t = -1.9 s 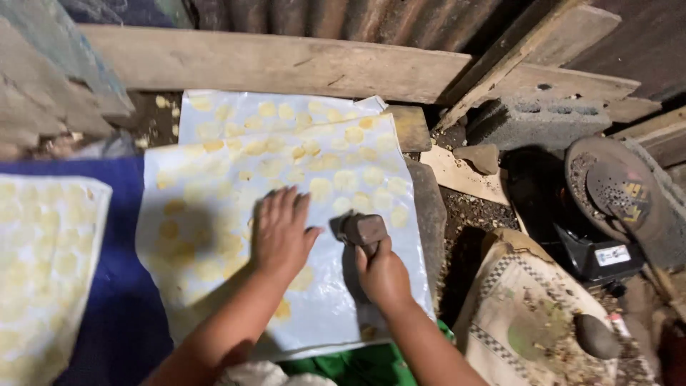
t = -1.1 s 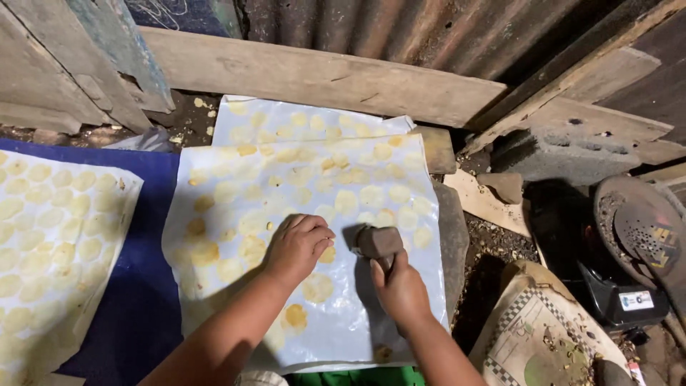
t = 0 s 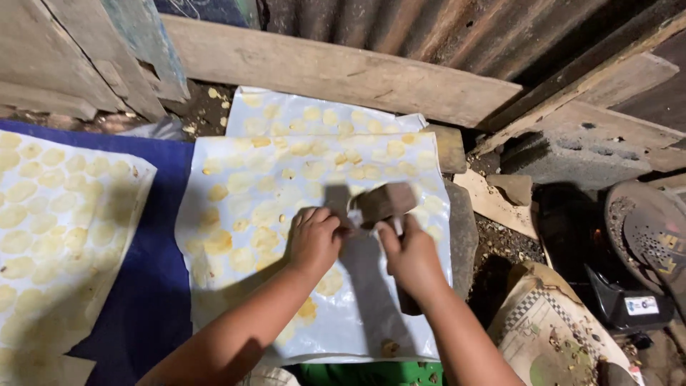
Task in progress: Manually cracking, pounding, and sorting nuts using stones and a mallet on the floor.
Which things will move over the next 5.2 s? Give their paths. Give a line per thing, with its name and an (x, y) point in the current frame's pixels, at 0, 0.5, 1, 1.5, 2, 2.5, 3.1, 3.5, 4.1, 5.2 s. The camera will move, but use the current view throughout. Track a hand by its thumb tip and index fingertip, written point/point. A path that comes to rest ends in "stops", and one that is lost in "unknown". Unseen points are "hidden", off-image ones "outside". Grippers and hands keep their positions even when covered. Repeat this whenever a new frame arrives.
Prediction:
brown mallet with square head: (388, 210) (370, 219) (415, 228) (379, 235) (438, 230) (372, 246) (447, 237) (386, 267) (396, 266) (397, 260)
left hand: (341, 232)/(339, 225) (318, 232)/(325, 225) (354, 249)/(351, 245) (316, 225)/(323, 219) (353, 253)/(357, 242) (286, 211)/(286, 205) (370, 253)/(368, 248) (328, 236)/(332, 221) (270, 211)/(276, 203) (275, 187)/(283, 174)
right hand: (380, 228)/(395, 229) (368, 242)/(387, 240) (400, 249)/(415, 254) (376, 258)/(395, 256) (410, 252)/(429, 257) (368, 262)/(388, 253) (429, 261)/(440, 265) (382, 274)/(402, 267) (387, 276)/(408, 270) (390, 272)/(411, 262)

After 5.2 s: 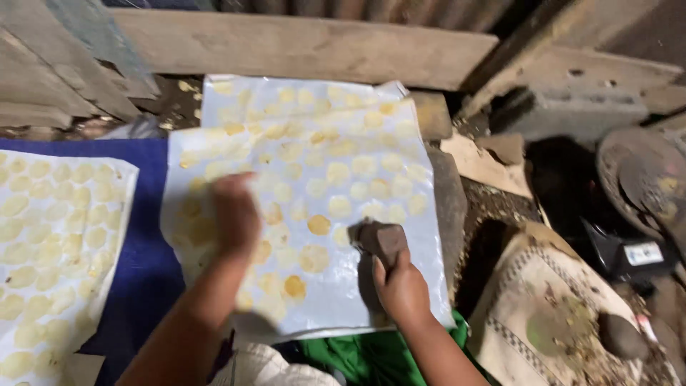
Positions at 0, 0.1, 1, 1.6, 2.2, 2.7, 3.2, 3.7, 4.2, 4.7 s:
brown mallet with square head: (384, 243) (387, 232) (382, 260) (376, 265) (466, 258) (445, 232) (487, 223) (455, 218) (447, 217) (402, 216)
white plastic sheet with flattened yellow chips: (303, 222) (303, 222) (303, 222) (303, 222) (303, 222) (303, 222) (303, 222) (303, 222) (330, 202) (343, 196)
left hand: (248, 186)/(254, 172) (202, 167)/(204, 154) (257, 97)/(259, 97) (265, 88)/(269, 93) (410, 240)/(411, 239) (382, 219)/(391, 218) (410, 235)/(413, 232) (340, 198)/(331, 170) (319, 224)/(311, 179) (319, 188)/(305, 144)
right hand: (377, 256)/(399, 243) (378, 255)/(402, 249) (377, 282)/(398, 250) (377, 290)/(389, 265) (456, 275)/(471, 279) (441, 252)/(456, 250) (473, 243)/(485, 247) (445, 239)/(463, 234) (432, 231)/(451, 232) (399, 240)/(419, 234)

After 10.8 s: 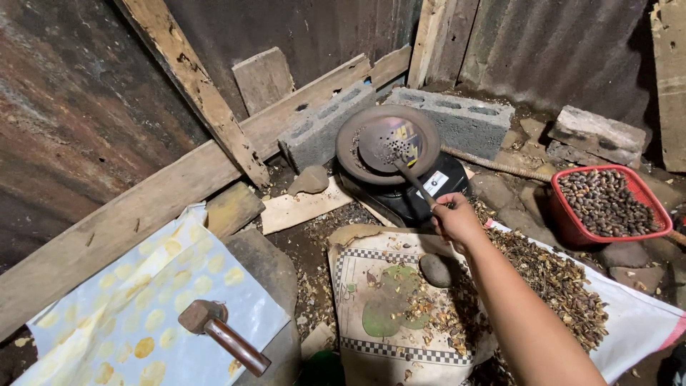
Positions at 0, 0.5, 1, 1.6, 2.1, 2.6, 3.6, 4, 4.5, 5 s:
perforated metal skimmer with wooden handle: (401, 164) (402, 167) (408, 165) (423, 164) (425, 242) (387, 154) (369, 159) stops
smooth round grey stone: (435, 270) (435, 270) (435, 270) (435, 270) (435, 270) (435, 270) (400, 266) (397, 270) (394, 260) (391, 264)
right hand: (434, 206)/(439, 204) (432, 202)/(438, 199) (443, 204)/(449, 198) (468, 207)/(472, 201) (518, 292)/(520, 276) (431, 178)/(425, 182) (405, 283)/(403, 260) (402, 281)/(408, 263) (399, 272)/(402, 248) (394, 276)/(403, 258)

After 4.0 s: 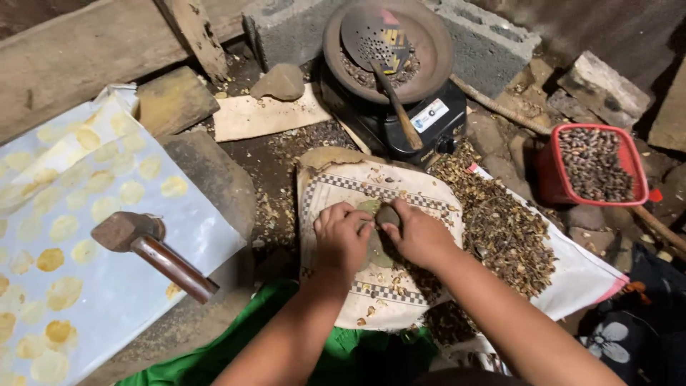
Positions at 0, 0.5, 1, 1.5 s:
smooth round grey stone: (389, 218) (390, 206) (383, 210) (370, 214)
left hand: (368, 226)/(365, 217) (359, 229)/(359, 213) (361, 223)/(357, 213) (356, 233)/(350, 208)
right hand: (385, 227)/(395, 207) (385, 216)/(393, 190) (378, 220)/(390, 201) (371, 228)/(373, 201)

